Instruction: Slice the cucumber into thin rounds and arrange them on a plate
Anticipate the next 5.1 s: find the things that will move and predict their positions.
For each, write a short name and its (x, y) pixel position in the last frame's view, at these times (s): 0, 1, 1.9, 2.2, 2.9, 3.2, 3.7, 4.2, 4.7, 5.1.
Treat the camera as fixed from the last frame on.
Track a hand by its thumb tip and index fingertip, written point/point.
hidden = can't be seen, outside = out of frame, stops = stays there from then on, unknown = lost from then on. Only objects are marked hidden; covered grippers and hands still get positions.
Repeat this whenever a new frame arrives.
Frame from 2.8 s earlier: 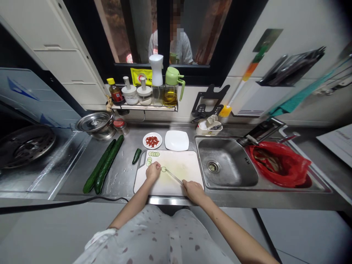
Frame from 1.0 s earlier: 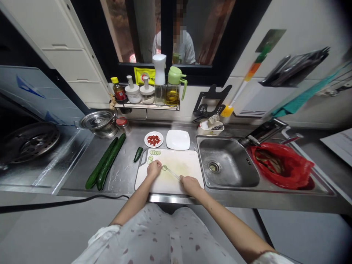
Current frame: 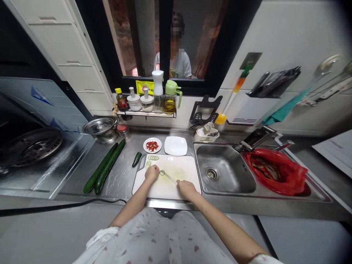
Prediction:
kitchen knife: (172, 180) (176, 183) (178, 177) (177, 177) (177, 176) (179, 175) (184, 179) (183, 178) (180, 177) (180, 180)
round cucumber slice: (162, 172) (163, 172) (149, 168) stops
round cucumber slice: (157, 158) (157, 158) (157, 158) (157, 158) (157, 158) (157, 158) (158, 158) (160, 163) (167, 173) (166, 172)
left hand: (159, 171)/(159, 171) (161, 172)/(160, 171) (148, 168)/(147, 168) (145, 168)/(145, 168) (146, 168)/(146, 167) (151, 162)/(152, 160) (156, 158)/(157, 156) (158, 162)/(158, 162) (165, 172)/(166, 172) (163, 171)/(164, 170)
right hand: (181, 186)/(179, 185) (184, 190)/(185, 191) (184, 184)/(184, 185) (184, 184)/(184, 186) (184, 184)/(185, 186) (185, 184)/(186, 185) (189, 187)/(191, 189) (189, 186)/(190, 188) (187, 185)/(188, 188) (187, 188)/(188, 190)

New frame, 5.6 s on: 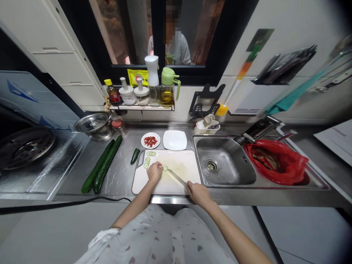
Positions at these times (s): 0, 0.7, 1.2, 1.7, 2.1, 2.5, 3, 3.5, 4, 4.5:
right hand: (188, 186)/(189, 187) (185, 185)/(187, 186) (187, 186)/(186, 186) (185, 185)/(183, 183) (184, 183)/(182, 183) (187, 187)/(186, 187) (185, 185)/(183, 184) (184, 184)/(182, 183) (186, 186)/(185, 186) (184, 184)/(182, 183)

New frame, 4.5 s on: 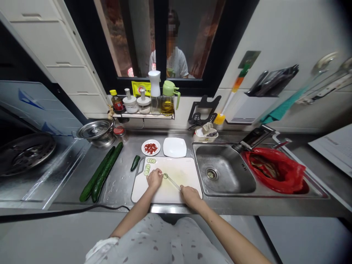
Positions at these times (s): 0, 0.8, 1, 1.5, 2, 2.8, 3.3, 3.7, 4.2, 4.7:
kitchen knife: (174, 183) (178, 187) (180, 186) (179, 183) (179, 181) (176, 180) (176, 180) (176, 179) (181, 180) (183, 181)
round cucumber slice: (165, 175) (165, 176) (166, 176) (166, 175) (159, 175) (146, 174) (146, 174) (146, 174) hidden hidden
left hand: (162, 174)/(161, 173) (162, 174)/(162, 173) (164, 174)/(163, 173) (163, 174)/(164, 175) (158, 175)/(158, 173) (144, 174)/(143, 172) (143, 175)/(144, 174) (144, 173)/(145, 172) (153, 160)/(153, 158) (153, 161)/(153, 159)
right hand: (184, 192)/(182, 191) (188, 197)/(187, 196) (187, 194)/(188, 195) (185, 192)/(186, 194) (185, 191)/(186, 193) (182, 189)/(183, 190) (183, 189)/(184, 190) (183, 188)/(184, 190) (187, 189)/(188, 191) (188, 190)/(189, 191)

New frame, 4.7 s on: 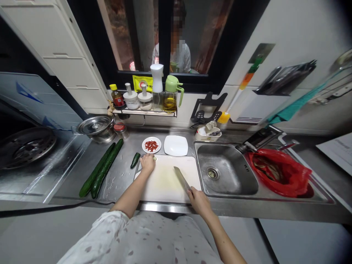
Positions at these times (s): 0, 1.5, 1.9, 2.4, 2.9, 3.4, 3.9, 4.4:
kitchen knife: (183, 180) (175, 184) (175, 184) stops
round cucumber slice: (155, 158) (162, 173) stops
left hand: (153, 159)/(154, 157) (160, 172)/(160, 171) stops
right hand: (189, 190)/(189, 191) (182, 191)/(184, 193) (182, 191)/(183, 193) (182, 191)/(183, 193) (180, 187)/(179, 189) (183, 192)/(183, 193) (181, 189)/(180, 189) (182, 191)/(182, 192)

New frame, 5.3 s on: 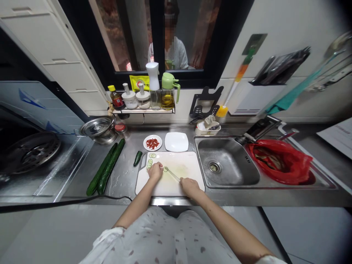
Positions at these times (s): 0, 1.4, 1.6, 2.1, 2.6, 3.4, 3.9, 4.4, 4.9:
kitchen knife: (174, 175) (175, 173) (180, 172) (180, 173) (181, 173) (180, 172) (180, 172) (182, 172) (186, 174)
round cucumber slice: (166, 169) (166, 168) (166, 169) (166, 168) (164, 169) (149, 171) (148, 171) hidden hidden
left hand: (161, 168)/(162, 167) (163, 168)/(163, 166) (165, 167)/(164, 166) (165, 168)/(165, 167) (163, 169)/(162, 168) (146, 172)/(145, 170) (144, 172)/(147, 170) (150, 161)/(150, 159) (153, 156)/(153, 153)
right hand: (183, 182)/(182, 183) (184, 180)/(186, 180) (186, 180)/(188, 181) (187, 181)/(189, 182) (188, 181)/(189, 183) (186, 179)/(188, 181) (186, 179)/(188, 182) (188, 180)/(190, 182) (193, 182)/(194, 185)

